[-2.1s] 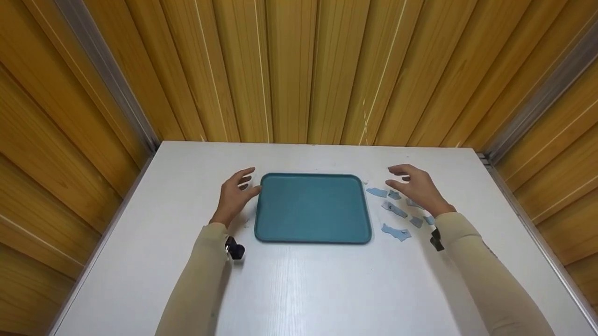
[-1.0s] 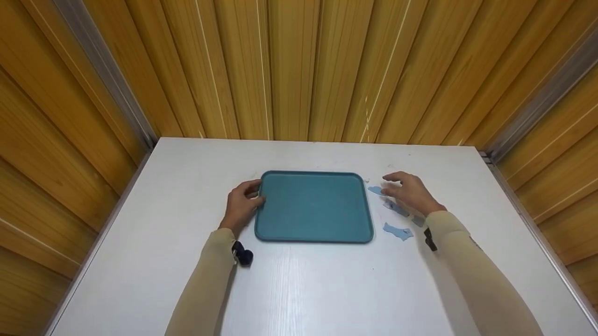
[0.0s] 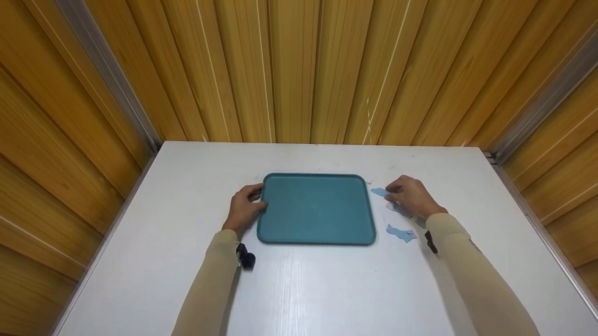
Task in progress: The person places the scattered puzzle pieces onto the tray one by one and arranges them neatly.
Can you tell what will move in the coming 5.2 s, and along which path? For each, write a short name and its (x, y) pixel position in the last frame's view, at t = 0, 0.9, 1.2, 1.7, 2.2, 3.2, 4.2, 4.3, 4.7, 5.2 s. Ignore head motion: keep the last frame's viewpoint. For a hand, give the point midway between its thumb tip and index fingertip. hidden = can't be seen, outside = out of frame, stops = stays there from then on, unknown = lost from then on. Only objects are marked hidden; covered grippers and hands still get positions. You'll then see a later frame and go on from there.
light blue tapered puzzle piece: (381, 192) (381, 180) (373, 178) (356, 180) (336, 187) (308, 204) (288, 220) (286, 221) (281, 226) (276, 228)
right hand: (391, 197) (392, 187) (384, 185) (368, 187) (349, 194) (319, 210) (299, 225) (297, 226) (291, 229) (286, 232)

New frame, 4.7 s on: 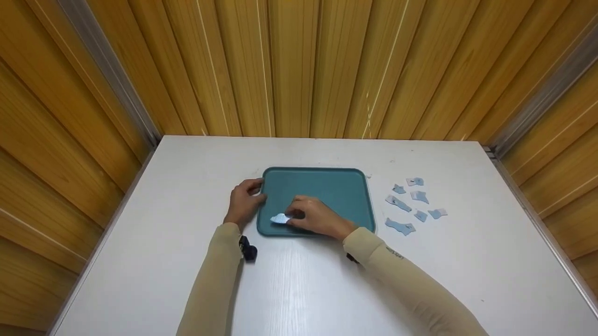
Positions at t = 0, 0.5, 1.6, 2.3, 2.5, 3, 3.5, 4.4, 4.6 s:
right hand: (291, 223) (286, 225) (288, 225) (318, 205) (329, 201) (350, 198) (374, 200) (399, 213) (402, 216)

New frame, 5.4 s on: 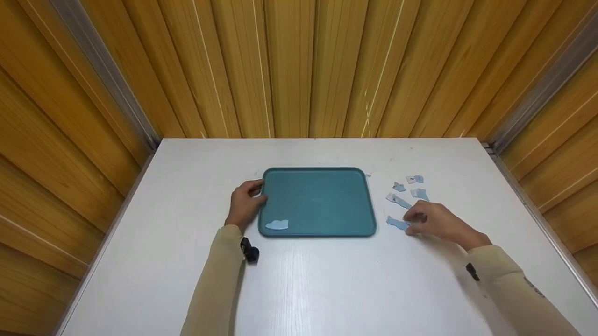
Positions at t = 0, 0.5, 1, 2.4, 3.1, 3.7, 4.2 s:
light blue long jagged puzzle piece: (400, 224) (399, 223) (399, 222) (374, 208) (348, 209) (329, 213) (318, 217)
right hand: (410, 229) (410, 231) (410, 230) (385, 214) (359, 215) (340, 219) (328, 222)

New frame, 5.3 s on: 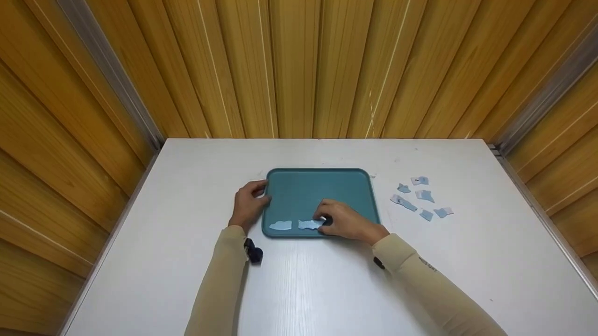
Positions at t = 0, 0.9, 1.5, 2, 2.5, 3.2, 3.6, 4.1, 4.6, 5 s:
right hand: (320, 229) (320, 229) (322, 228) (335, 220) (348, 213) (375, 206) (393, 204) (406, 204) (413, 205) (415, 208)

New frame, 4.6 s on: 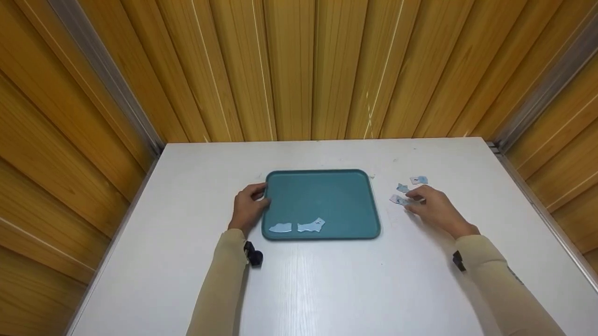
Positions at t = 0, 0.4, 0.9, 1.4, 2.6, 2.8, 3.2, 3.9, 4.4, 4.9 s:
long blue puzzle piece with pale pink end: (402, 202) (402, 202) (401, 202) (402, 201) (378, 200) (372, 202) (363, 206) (350, 214) (344, 221) (342, 223)
right hand: (412, 205) (414, 208) (411, 207) (412, 206) (389, 204) (383, 206) (373, 209) (358, 218) (353, 224) (349, 226)

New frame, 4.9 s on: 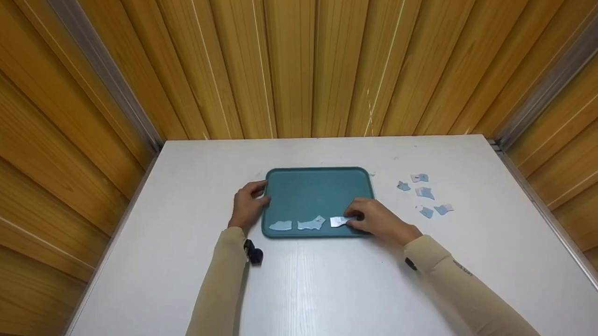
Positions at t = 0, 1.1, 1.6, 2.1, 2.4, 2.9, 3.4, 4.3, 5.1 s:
right hand: (350, 224) (348, 225) (360, 217) (379, 207) (391, 202) (408, 201) (423, 206) (432, 214) (432, 216)

